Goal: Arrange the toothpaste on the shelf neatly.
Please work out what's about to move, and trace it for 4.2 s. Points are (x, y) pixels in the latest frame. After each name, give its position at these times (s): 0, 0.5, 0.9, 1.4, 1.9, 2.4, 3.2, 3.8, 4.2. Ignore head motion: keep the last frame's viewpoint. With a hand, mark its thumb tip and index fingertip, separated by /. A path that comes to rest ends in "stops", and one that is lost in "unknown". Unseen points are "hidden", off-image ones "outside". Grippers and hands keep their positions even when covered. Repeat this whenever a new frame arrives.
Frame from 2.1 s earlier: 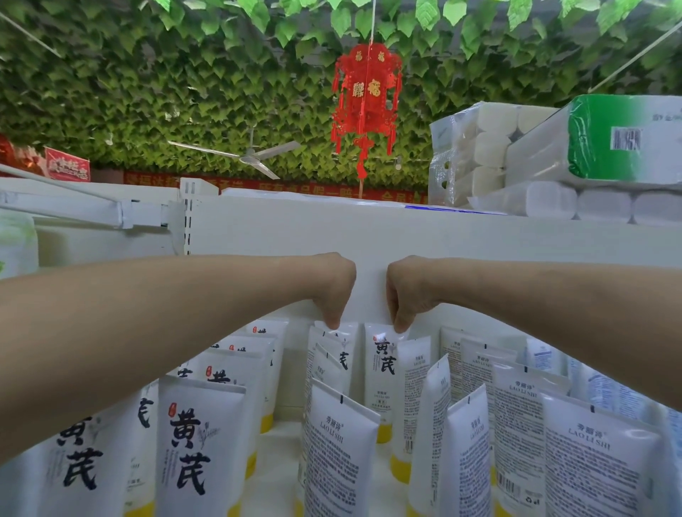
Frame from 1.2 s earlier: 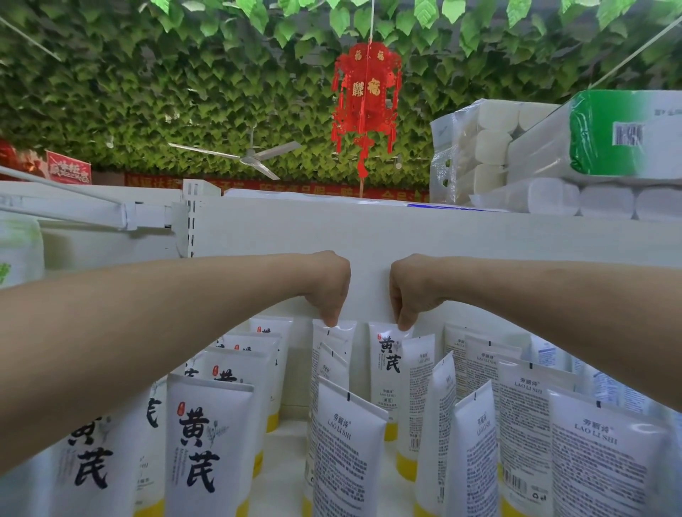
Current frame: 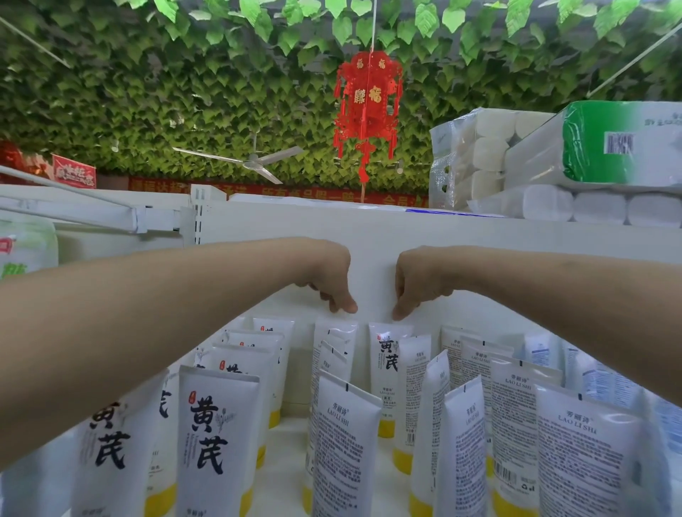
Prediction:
left hand: (359, 308)/(334, 307) (358, 335)/(324, 337) (334, 337)/(317, 322) (328, 337)/(324, 325) (326, 337)/(325, 329) (323, 341)/(323, 333) (325, 343)/(323, 335) stops
right hand: (394, 318)/(410, 309) (398, 333)/(429, 338) (401, 338)/(421, 338) (402, 338)/(398, 314) (401, 338)/(396, 318) (395, 337)/(393, 317) (398, 336)/(395, 328) stops

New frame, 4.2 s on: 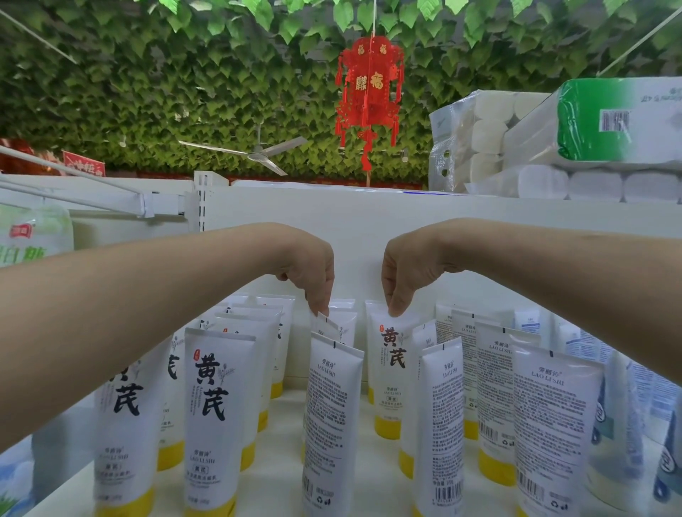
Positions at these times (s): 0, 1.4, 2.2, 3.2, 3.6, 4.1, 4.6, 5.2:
white tube with yellow cap: hidden (331, 340) (358, 369) (353, 346) stops
white tube with yellow cap: (392, 370) (387, 384) (387, 384) hidden hidden hidden hidden hidden
white tube with yellow cap: (410, 397) (406, 398) (405, 397) (404, 398) (403, 397) (404, 400) (404, 401) (401, 407)
left hand: (324, 318)/(321, 310) (350, 326)/(324, 323) (339, 328)/(337, 317) (326, 328)/(324, 321) (327, 328)/(325, 320) (341, 317)/(333, 305) (339, 324)/(338, 314) (340, 326)/(339, 318)
right hand: (391, 312)/(388, 305) (401, 332)/(428, 335) (416, 328)/(418, 321) (403, 329)/(406, 320) stops

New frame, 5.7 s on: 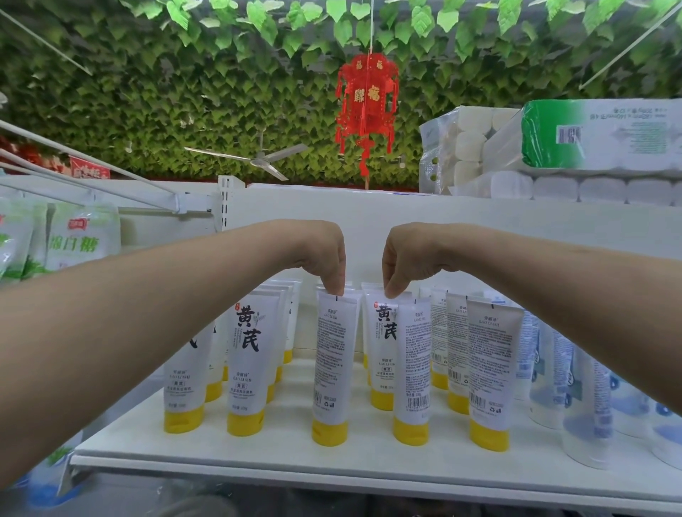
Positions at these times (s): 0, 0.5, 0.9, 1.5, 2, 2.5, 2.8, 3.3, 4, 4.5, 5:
white tube with yellow cap: (412, 369) (412, 369) (412, 369) (414, 369) (407, 370) (404, 367) (403, 368) (403, 367) (397, 369) (386, 359) (386, 359)
left hand: (340, 293)/(339, 289) (355, 287)/(338, 280) (356, 280)/(323, 289) (354, 301)/(331, 292) (347, 305)/(341, 293) (354, 303)/(345, 291) (350, 303)/(343, 293) (353, 305)/(347, 295) (351, 307)/(341, 298) (366, 282)/(350, 274) (443, 250)/(416, 242)
right hand: (386, 294)/(385, 286) (382, 285)/(391, 278) (393, 288)/(423, 286) (397, 302)/(423, 308) (400, 306)/(406, 283) (395, 302)/(396, 293) (396, 303)/(400, 295) (398, 302)/(400, 293) (393, 303)/(396, 296) (393, 280)/(398, 273) (484, 243)/(482, 234)

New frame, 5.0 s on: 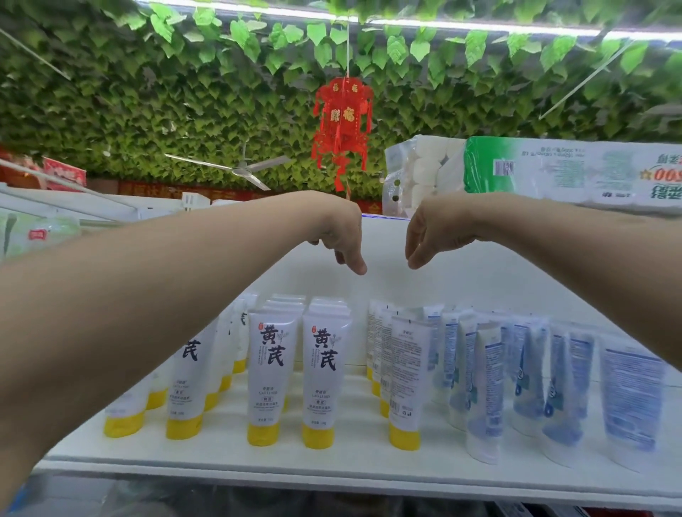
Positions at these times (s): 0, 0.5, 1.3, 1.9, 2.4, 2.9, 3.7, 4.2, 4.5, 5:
left hand: (371, 271)/(351, 262) (401, 279)/(386, 276) (397, 287)/(378, 292) (394, 299)/(371, 304) (381, 304)/(373, 297) (386, 303)/(378, 291) stops
right hand: (408, 265)/(408, 257) (432, 269)/(442, 261) (420, 281)/(434, 285) (419, 296)/(438, 299) (426, 305)/(429, 302) (422, 304)/(423, 293) stops

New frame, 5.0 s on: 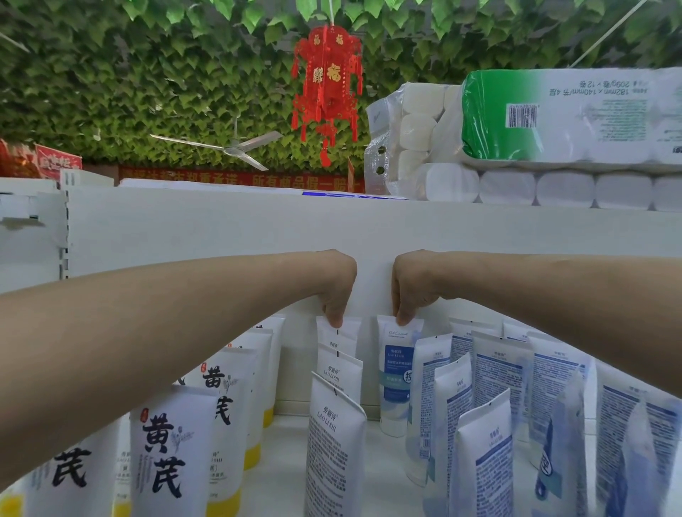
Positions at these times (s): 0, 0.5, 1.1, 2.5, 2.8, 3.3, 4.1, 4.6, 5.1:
white and blue tube: (424, 401) (424, 401) (424, 401) (408, 398) (405, 397) (404, 398) (404, 400) (407, 400) (405, 416)
left hand: (347, 321)/(339, 300) (346, 321)/(338, 303) (351, 317)/(339, 302) (347, 337)/(336, 317) (344, 338)/(343, 323) (343, 336)/(341, 324) (343, 339)/(336, 327) (344, 339)/(339, 326) (363, 322)/(332, 321)
right hand: (396, 321)/(400, 301) (396, 324)/(401, 304) (393, 324)/(399, 308) (408, 337)/(407, 312) (401, 333)/(397, 312) (401, 334)/(398, 312) (407, 337)/(403, 318) (409, 339)/(407, 319) (398, 317)/(420, 316)

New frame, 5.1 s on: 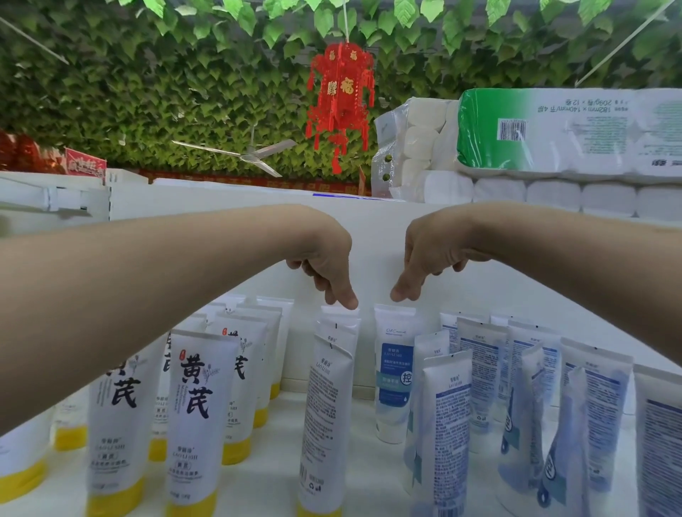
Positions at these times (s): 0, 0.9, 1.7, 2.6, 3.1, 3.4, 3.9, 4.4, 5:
white tube with yellow cap: (326, 424) (326, 424) (326, 424) (326, 424) (329, 413) (333, 415) (339, 413) (329, 412) (336, 416)
white and blue tube: (418, 400) (409, 409) (403, 403) (399, 408) (399, 408) (399, 408) (399, 408) hidden hidden
white and blue tube: (444, 435) (444, 435) (444, 435) (444, 435) (434, 430) (432, 428) (419, 418) (419, 414) (422, 419)
left hand: (359, 303)/(333, 301) (346, 332)/(324, 321) (336, 332)/(335, 325) (360, 313)/(320, 313) (366, 344)/(320, 346) (361, 355)/(329, 346) (347, 356)/(337, 341) (332, 353)/(328, 344) (339, 357)/(331, 347)
right hand: (388, 298)/(408, 298) (407, 341)/(425, 339) (401, 334)/(403, 325) (407, 319)/(444, 320) (422, 351)/(474, 366) (411, 355)/(453, 369) (427, 362)/(435, 340) (428, 356)/(425, 338) (426, 359)/(425, 348)

